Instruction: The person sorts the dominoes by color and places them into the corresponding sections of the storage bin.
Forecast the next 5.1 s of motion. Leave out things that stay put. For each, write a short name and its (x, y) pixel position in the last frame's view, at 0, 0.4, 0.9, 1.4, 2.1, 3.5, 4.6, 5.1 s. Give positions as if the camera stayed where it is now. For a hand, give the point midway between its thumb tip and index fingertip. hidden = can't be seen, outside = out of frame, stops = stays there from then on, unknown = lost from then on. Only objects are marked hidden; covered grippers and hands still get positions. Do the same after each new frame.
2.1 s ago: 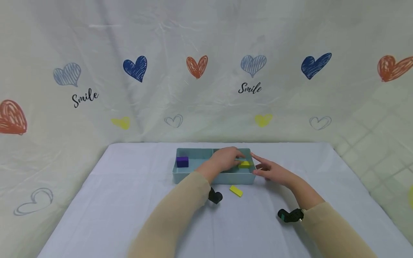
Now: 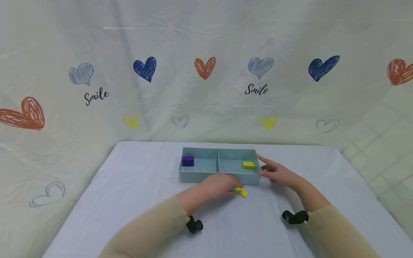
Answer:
yellow domino: (241, 191) (241, 192) (238, 196) (237, 197) (238, 197) (245, 167) (249, 163) (249, 162)
left hand: (245, 193) (247, 196) (245, 199) (242, 199) (242, 199) (248, 168) (253, 163) (253, 164)

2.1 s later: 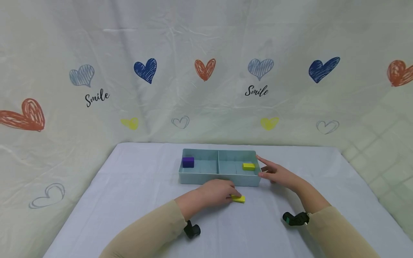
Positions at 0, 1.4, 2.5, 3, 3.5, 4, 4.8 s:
yellow domino: (238, 199) (245, 168) (249, 164) stops
left hand: (242, 200) (249, 170) (253, 165) stops

